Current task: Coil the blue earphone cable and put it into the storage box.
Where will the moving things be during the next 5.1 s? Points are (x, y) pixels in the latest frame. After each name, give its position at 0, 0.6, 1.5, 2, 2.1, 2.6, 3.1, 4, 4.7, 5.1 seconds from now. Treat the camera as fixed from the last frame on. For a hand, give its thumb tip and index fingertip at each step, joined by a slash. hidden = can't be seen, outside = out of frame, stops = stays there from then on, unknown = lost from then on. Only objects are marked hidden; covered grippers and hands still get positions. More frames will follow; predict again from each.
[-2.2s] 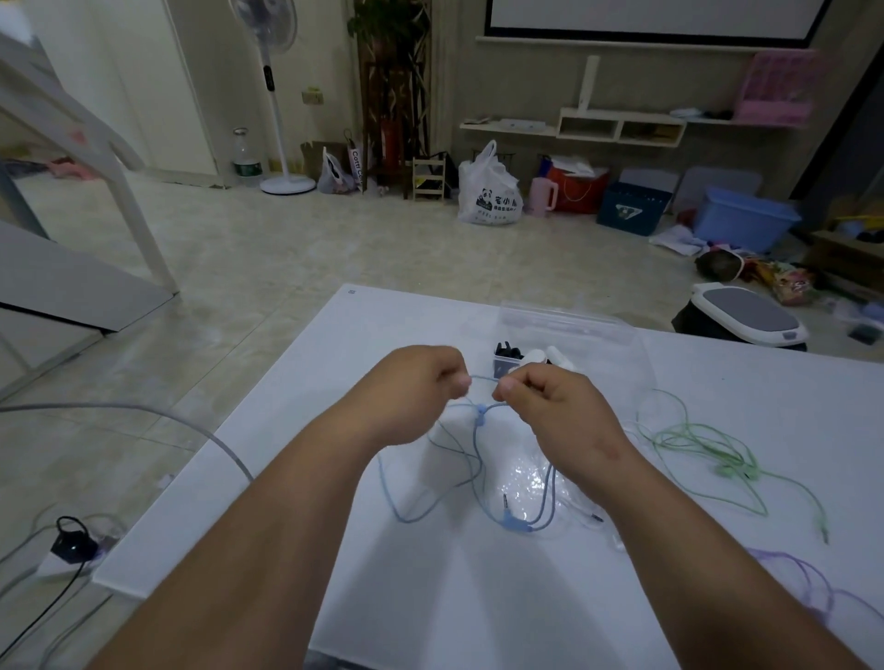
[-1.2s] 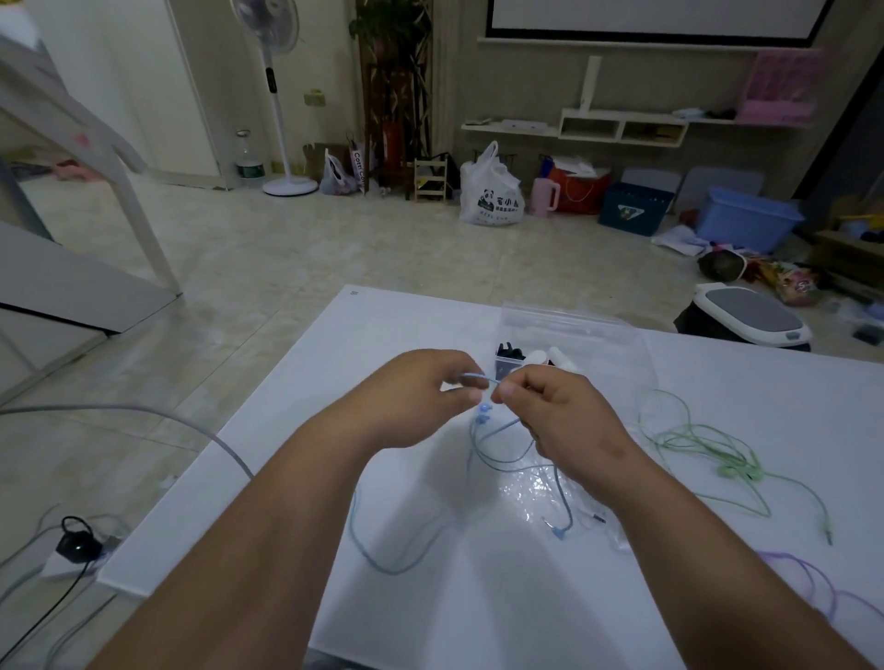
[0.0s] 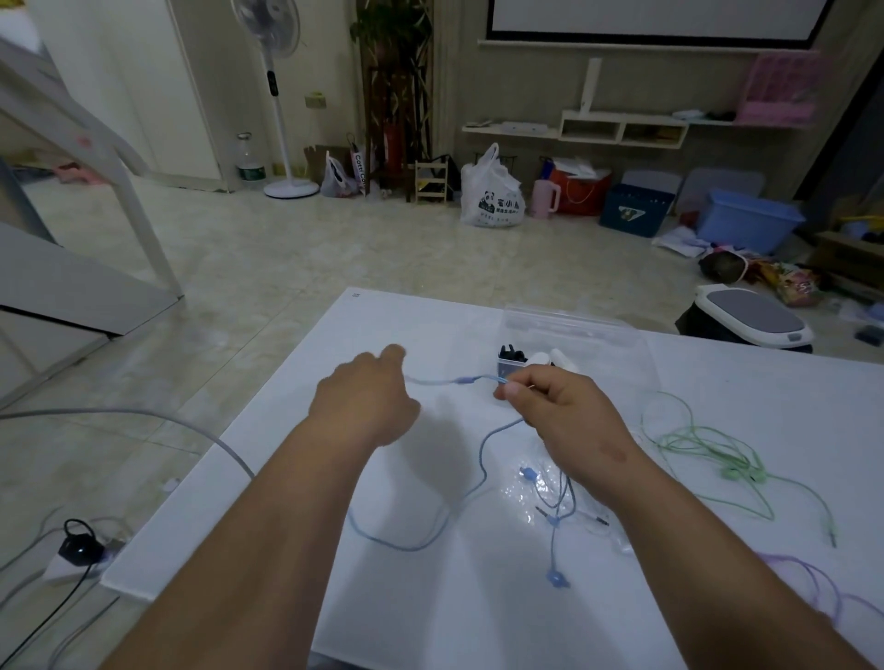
blue earphone cable: (483, 442) (477, 414) (474, 421) (477, 423) (489, 417) (486, 360) (495, 373) (481, 439) (491, 365) (459, 384)
left hand: (408, 396)/(399, 362) (429, 322)/(435, 340) (473, 358)/(471, 386) (486, 373)/(473, 387) (506, 425)/(493, 422) (454, 325)/(452, 351) (444, 386)/(450, 416) (506, 428)/(509, 395) (437, 401)/(428, 409) (456, 362)/(455, 359)
right hand: (509, 379)/(496, 393) (512, 376)/(505, 400) (511, 375)/(501, 395) (516, 370)/(505, 391) (517, 365)/(506, 386) (521, 384)/(512, 400) (599, 336)/(574, 358) (524, 356)/(509, 385) (590, 327)/(566, 345) (547, 347)/(529, 378)

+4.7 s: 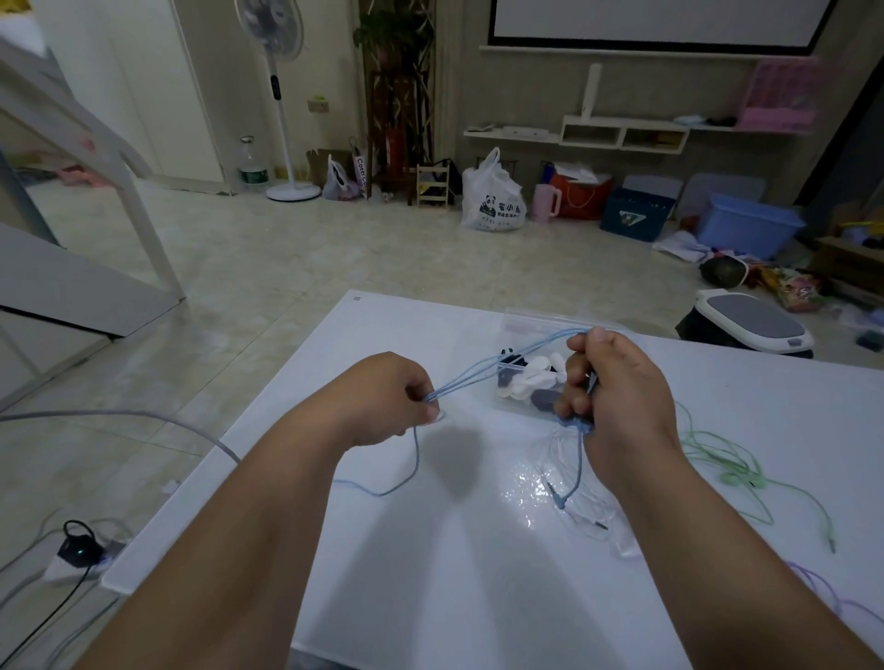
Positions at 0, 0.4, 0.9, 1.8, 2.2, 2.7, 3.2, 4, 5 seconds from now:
blue earphone cable: (490, 369) (459, 388) (487, 385) (467, 407) (467, 393) (454, 385) (456, 385) (446, 372) (449, 387)
left hand: (437, 405)/(429, 413) (456, 366)/(455, 363) (461, 344)/(460, 344) (376, 292)/(395, 320) (381, 289)/(383, 322) (350, 300)/(360, 319) (363, 289)/(378, 297) (355, 272)/(363, 286) (359, 296)/(387, 317)
right hand: (589, 332)/(566, 349) (547, 352)/(529, 382) (478, 409)/(469, 395) (489, 458)/(493, 466) (497, 425)/(520, 452) (503, 412)/(504, 443) (497, 417)/(489, 443) (495, 406)/(496, 436) (492, 389)/(485, 423)

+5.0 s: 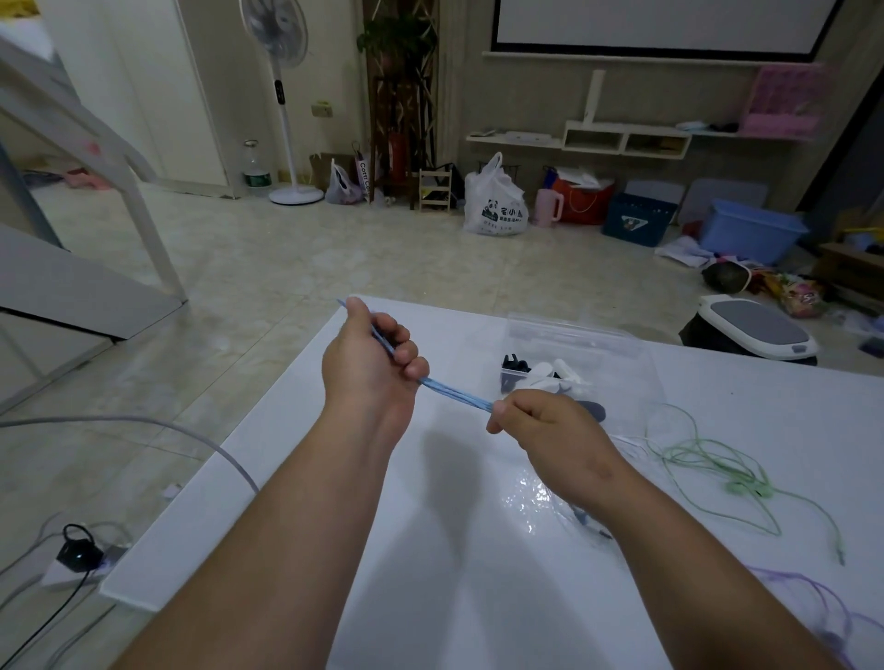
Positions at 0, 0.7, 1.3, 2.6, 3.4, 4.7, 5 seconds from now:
blue earphone cable: (453, 394) (490, 411) (489, 422) (503, 390) (497, 417) (473, 435) (475, 428)
left hand: (363, 301)/(390, 323) (482, 346)/(443, 390) (492, 357)/(447, 398) (450, 321)/(463, 333) (489, 327)/(449, 377) (465, 315)/(447, 372) (460, 315)/(451, 368)
right hand: (497, 396)/(489, 430) (515, 375)/(505, 356) (494, 389)/(486, 392) (527, 383)/(535, 400) (495, 406)/(462, 401) (461, 448)/(471, 463) (466, 438)/(462, 453)

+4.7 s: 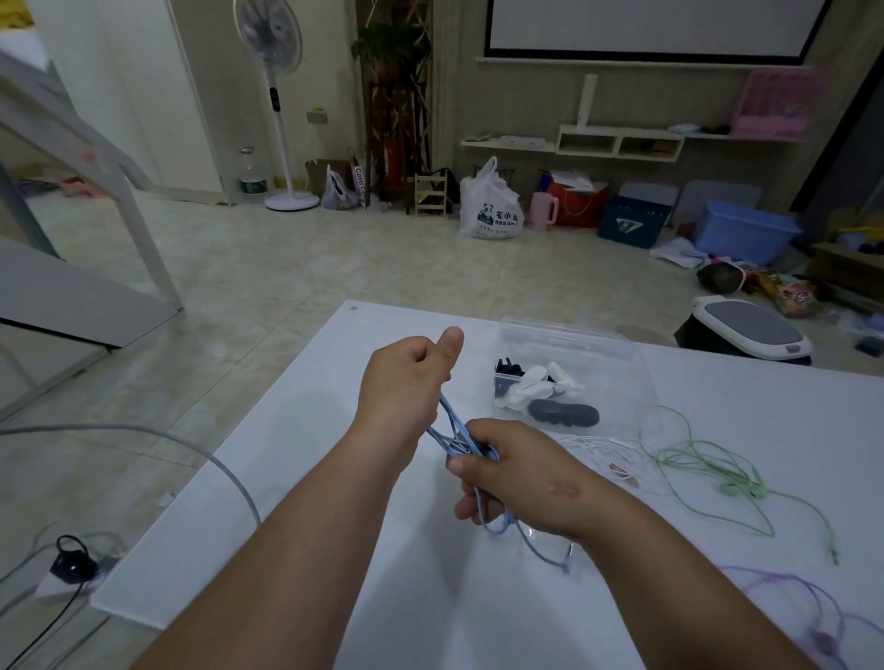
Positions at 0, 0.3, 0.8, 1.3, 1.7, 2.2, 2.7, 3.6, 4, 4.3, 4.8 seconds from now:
blue earphone cable: (464, 439) (467, 432) (517, 378) (501, 398) (546, 410) (541, 425) (539, 448) (550, 459) (549, 457) (543, 465) (546, 468)
left hand: (455, 319)/(439, 377) (450, 320)/(442, 373) (435, 320)/(460, 366) (488, 365)/(512, 372) (529, 382)/(541, 395) (542, 407)/(555, 407) (532, 455)/(535, 440) (535, 425)/(546, 430) (532, 438)/(521, 417) (528, 434)/(512, 427) (523, 432)/(528, 427)
right hand: (453, 453)/(462, 468) (458, 442)/(454, 458) (531, 376)/(522, 416) (498, 411)/(491, 432) (544, 424)/(532, 432) (533, 438)/(529, 420) (546, 474)/(535, 467) (551, 464)/(551, 472) (563, 473)/(558, 480) (557, 457)/(552, 469) (556, 475)/(539, 467)

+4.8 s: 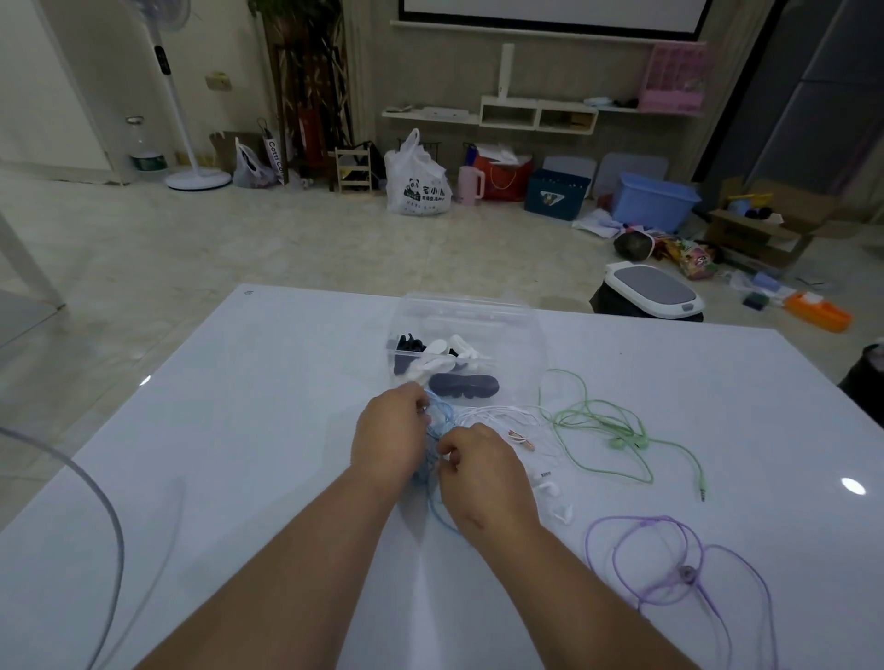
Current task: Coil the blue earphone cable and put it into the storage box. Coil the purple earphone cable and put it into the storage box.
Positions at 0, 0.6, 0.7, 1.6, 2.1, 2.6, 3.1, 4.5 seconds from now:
purple earphone cable: (674, 573) (674, 573) (674, 573) (674, 573) (685, 610) (682, 620) (621, 534) (309, 437)
left hand: (421, 410)/(427, 404) (419, 395)/(412, 396) (413, 390)/(411, 393) (475, 411)/(496, 408) (597, 488)/(609, 481) (628, 574)/(603, 530) (584, 540)/(599, 533) (295, 403)/(303, 415)
right hand: (449, 450)/(434, 444) (460, 435)/(454, 439) (462, 432)/(456, 436) (548, 453)/(536, 433) (648, 529)/(670, 513) (668, 546)/(687, 563) (626, 477)/(629, 466) (363, 435)/(361, 397)

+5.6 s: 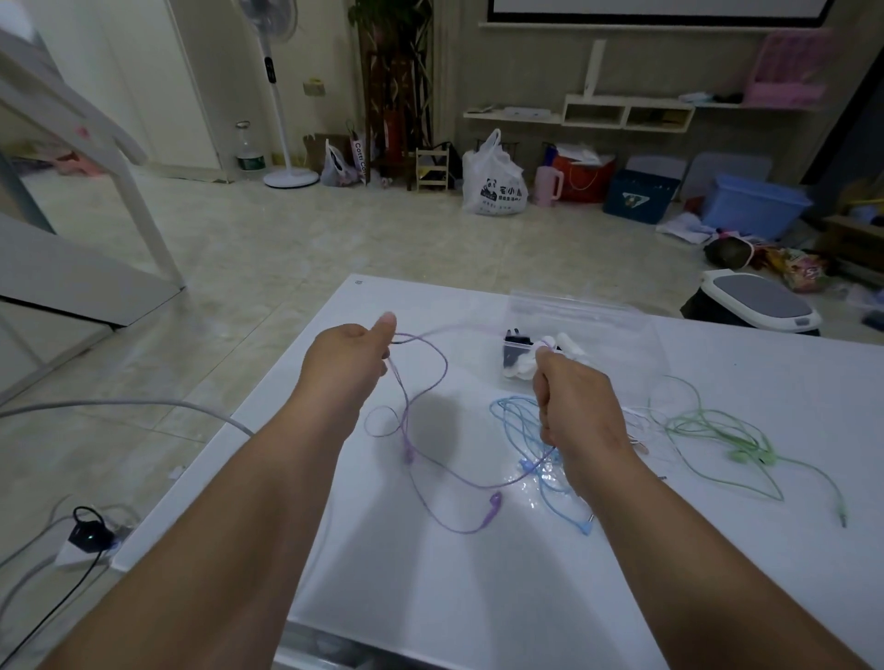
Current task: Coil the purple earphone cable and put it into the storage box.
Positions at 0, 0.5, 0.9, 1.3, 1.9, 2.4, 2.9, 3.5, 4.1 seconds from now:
purple earphone cable: (421, 435) (442, 437) (459, 434) (455, 446) (419, 416) (428, 411) (444, 406) (461, 396) (495, 492)
left hand: (389, 315)/(389, 354) (347, 332)/(339, 363) (357, 381)/(353, 374) (482, 384)/(513, 325) (350, 292)/(369, 286) (390, 331)/(394, 341) (457, 347)/(452, 360) (446, 320)/(447, 331) (478, 345)/(504, 353)
right hand: (540, 357)/(552, 390) (650, 335)/(620, 371) (581, 344)/(592, 385) (513, 386)/(541, 412) (587, 355)/(615, 364) (539, 336)/(529, 356) (525, 348)/(517, 368) (488, 375)/(467, 381) (500, 358)/(483, 378)

